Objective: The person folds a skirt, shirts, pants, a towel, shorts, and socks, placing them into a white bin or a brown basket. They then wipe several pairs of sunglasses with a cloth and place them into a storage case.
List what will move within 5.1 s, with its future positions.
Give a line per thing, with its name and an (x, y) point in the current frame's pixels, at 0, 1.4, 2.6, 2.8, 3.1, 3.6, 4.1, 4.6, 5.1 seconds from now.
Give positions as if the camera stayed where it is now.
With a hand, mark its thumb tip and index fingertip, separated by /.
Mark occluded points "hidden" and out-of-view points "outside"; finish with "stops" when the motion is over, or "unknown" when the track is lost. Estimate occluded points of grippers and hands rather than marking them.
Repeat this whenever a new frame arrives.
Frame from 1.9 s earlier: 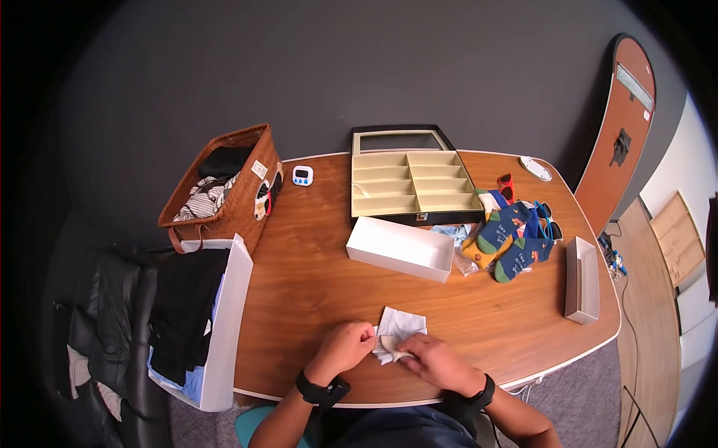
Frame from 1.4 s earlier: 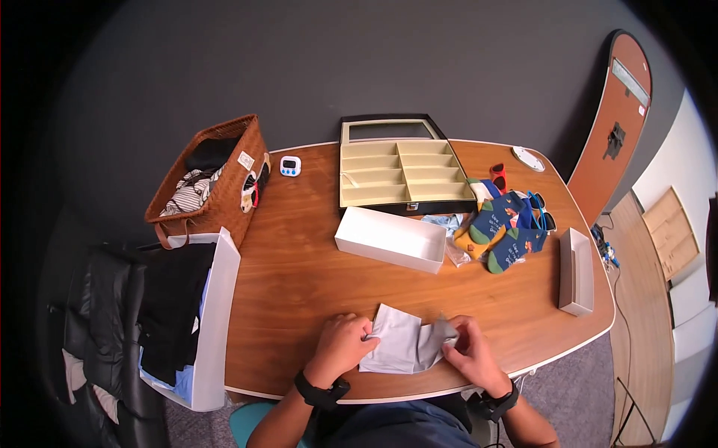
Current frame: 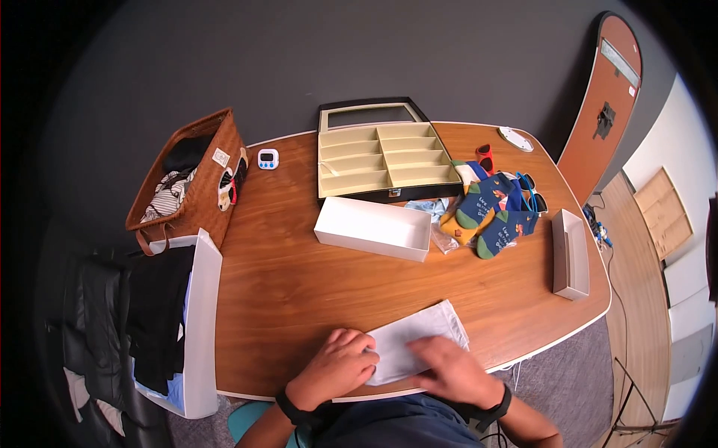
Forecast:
light gray cloth garment: (409, 336) (399, 346) (391, 339) (393, 338) (377, 367) (175, 276) (175, 191) stops
left hand: (373, 368)/(374, 364) (379, 358)/(376, 326) (380, 371)/(382, 357) (380, 365)/(381, 356) (359, 366)/(359, 336) (164, 257)/(150, 221) (161, 196)/(156, 179) (176, 176)/(176, 171) (346, 298)/(345, 293)
right hand: (417, 379)/(415, 345) (424, 354)/(420, 346) (405, 373)/(402, 348) (401, 365)/(394, 351) (385, 364)/(380, 357) (347, 373)/(335, 369) (344, 369)/(333, 364) (406, 344)/(395, 334) (485, 239)/(490, 236)

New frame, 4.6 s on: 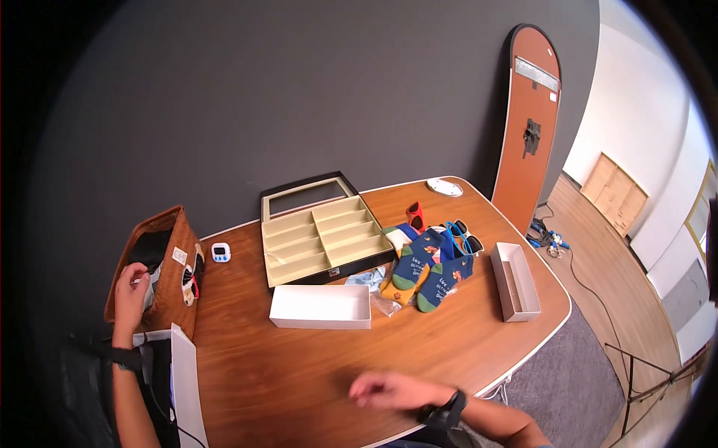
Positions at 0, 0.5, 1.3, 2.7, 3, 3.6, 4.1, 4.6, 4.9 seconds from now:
pair of navy socks with green heels: (431, 270) (432, 264) (421, 249) (332, 382) (334, 392) (319, 350) (318, 307) stops
left hand: (145, 278)/(145, 273) (305, 371)/(304, 368) (307, 392)/(305, 387) (306, 384)/(294, 362) (310, 404)/(291, 385) (285, 355)/(275, 337) (293, 309)/(290, 300) (291, 320)/(287, 318) (304, 359)/(302, 355)
right hand: (364, 401)/(353, 394) (422, 295)/(427, 289) (426, 249)/(427, 250) (375, 366)/(365, 365) (374, 382)/(370, 372) (352, 349)/(352, 332) (344, 307)/(342, 301) (383, 283)/(380, 274) (405, 287)/(408, 272)

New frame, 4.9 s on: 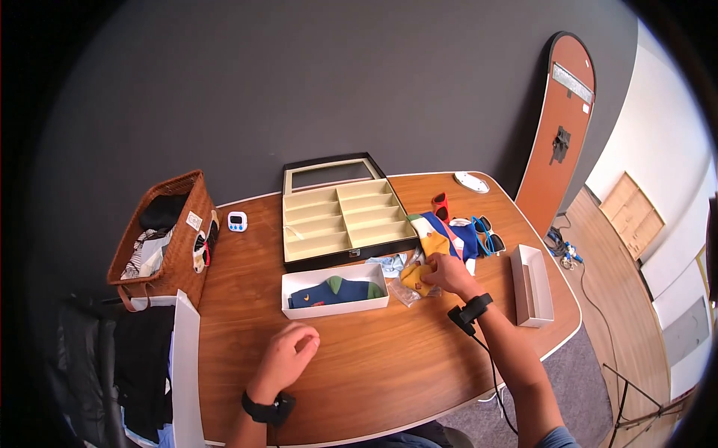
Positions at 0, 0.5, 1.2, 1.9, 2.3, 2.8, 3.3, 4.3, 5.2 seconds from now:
yellow sock: (415, 277) (430, 267) (365, 374) (365, 373) (365, 373) (365, 373) (360, 373) (338, 305) (334, 296)
yellow sock: (434, 243) (434, 243) (434, 243) (435, 231) (369, 336) (354, 368) (358, 370) (335, 298) (333, 290)
left hand: (316, 341)/(314, 337) (323, 381)/(321, 378) (339, 380)/(333, 356) (331, 372)/(325, 358) (316, 363)/(331, 353) (306, 385)/(316, 380) (330, 394)/(318, 382) (284, 303)/(284, 296) (291, 280)/(290, 273)
right hand: (426, 277)/(430, 263) (439, 273)/(443, 265) (417, 358)/(419, 351) (457, 242)/(456, 233) (393, 313)/(386, 301) (407, 364)/(396, 360) (394, 369)/(395, 348) (392, 297)/(384, 286) (364, 275)/(363, 272)

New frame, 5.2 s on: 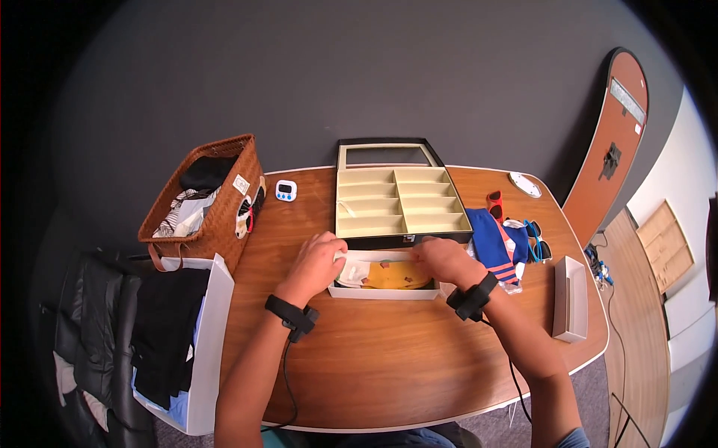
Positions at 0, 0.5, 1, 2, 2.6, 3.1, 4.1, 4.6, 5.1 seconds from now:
pair of long blue and coral socks: (497, 244) (497, 244) (497, 244) (504, 235) (401, 360) (378, 363) (387, 360) (394, 359) (350, 365)
left hand: (343, 258)/(342, 250) (343, 274)/(336, 264) (336, 279)/(335, 279) (350, 276)/(350, 272) (333, 360)/(328, 335) (315, 359)/(315, 350) (298, 361)/(300, 352) (305, 364)/(304, 352) (312, 357)/(314, 352)
right hand: (418, 263)/(417, 260) (417, 272)/(425, 260) (450, 256)/(450, 246) (514, 234)/(515, 226) (444, 355)/(444, 334) (395, 389)/(389, 361) (467, 330)/(474, 307) (482, 331)/(485, 313) (370, 373)/(362, 328)

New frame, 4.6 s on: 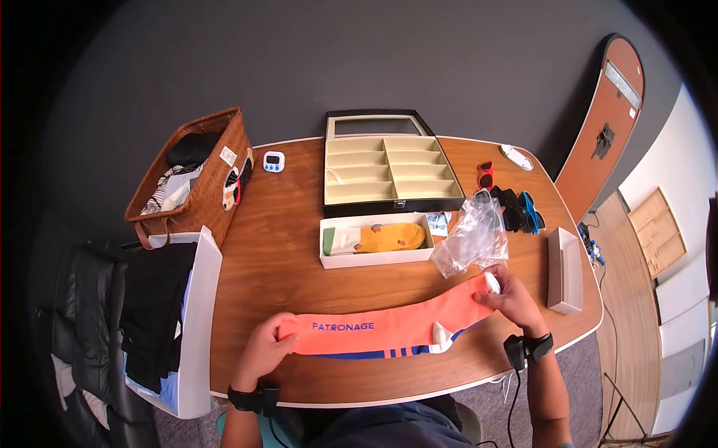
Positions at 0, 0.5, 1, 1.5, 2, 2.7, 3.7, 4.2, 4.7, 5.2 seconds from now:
pair of long blue and coral socks: (387, 328) (341, 335) (359, 336) (352, 339) (370, 256) (373, 233) (377, 256) (391, 302) (368, 294) (368, 294)
white rectangular box base: (376, 241) (376, 241) (376, 241) (376, 241) (376, 241) (371, 238) (363, 258) (376, 301) (371, 307) (371, 307)
white box lid with clear window: (565, 270) (565, 270) (565, 270) (565, 270) (565, 270) (565, 270) (565, 270) (567, 242) (383, 284) (363, 285)
left hand: (296, 336)/(294, 323) (303, 327)/(304, 322) (319, 329)/(308, 330) (302, 338)/(298, 330) (323, 269)/(309, 235) (364, 241)/(351, 230) (362, 271)/(341, 248) (371, 311)/(354, 288) (323, 302)/(313, 252) (307, 293)/(298, 282)
right hand: (477, 297)/(480, 279) (363, 340)/(353, 291) (399, 333)/(406, 310) (395, 331)/(401, 321) (417, 234)/(421, 211) (385, 248)/(386, 226) (540, 249)/(549, 237) (575, 274)/(577, 262) (438, 262)/(420, 263) (416, 306)/(416, 264)

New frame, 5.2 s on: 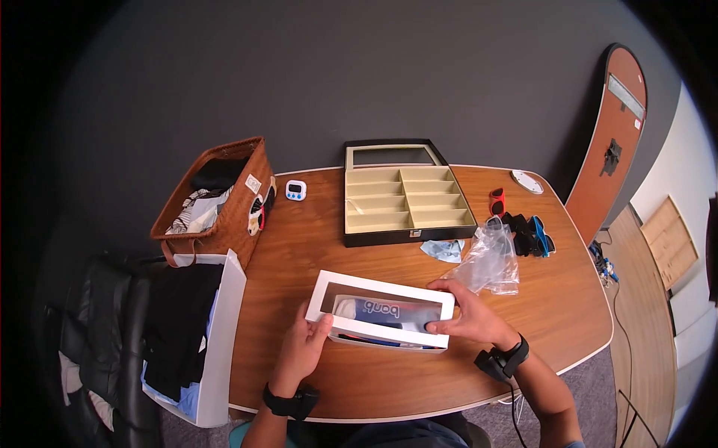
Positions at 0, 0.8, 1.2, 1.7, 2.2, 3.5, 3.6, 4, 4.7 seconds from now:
pair of long blue and coral socks: (379, 316) (379, 316) (379, 316) (387, 318) (387, 321) (583, 248) stops
white rectangular box base: (386, 332) (385, 327) (385, 325) (387, 323) (388, 326) (576, 259) stops
white box lid with clear window: (380, 309) (386, 315) (387, 316) (387, 318) (388, 321) (579, 254) stops
black sunglasses: (521, 237) (521, 237) (521, 237) (521, 237) (521, 237) (521, 237) (521, 237) (520, 239) (425, 296)
left hand: (330, 315)/(321, 305) (339, 323)/(323, 326) (339, 324)/(327, 325) (329, 316)/(327, 326) (336, 317)/(329, 330) (371, 329)/(370, 343) (368, 328)/(368, 342) (363, 325)/(366, 338) (372, 285)/(390, 301)
right hand: (429, 328)/(430, 289) (432, 311)/(434, 300) (434, 311)/(435, 301) (441, 302)/(437, 301) (437, 307)/(434, 306) (577, 268)/(592, 257) (573, 272)/(587, 259) (524, 243)/(531, 235) (451, 292)/(447, 288)

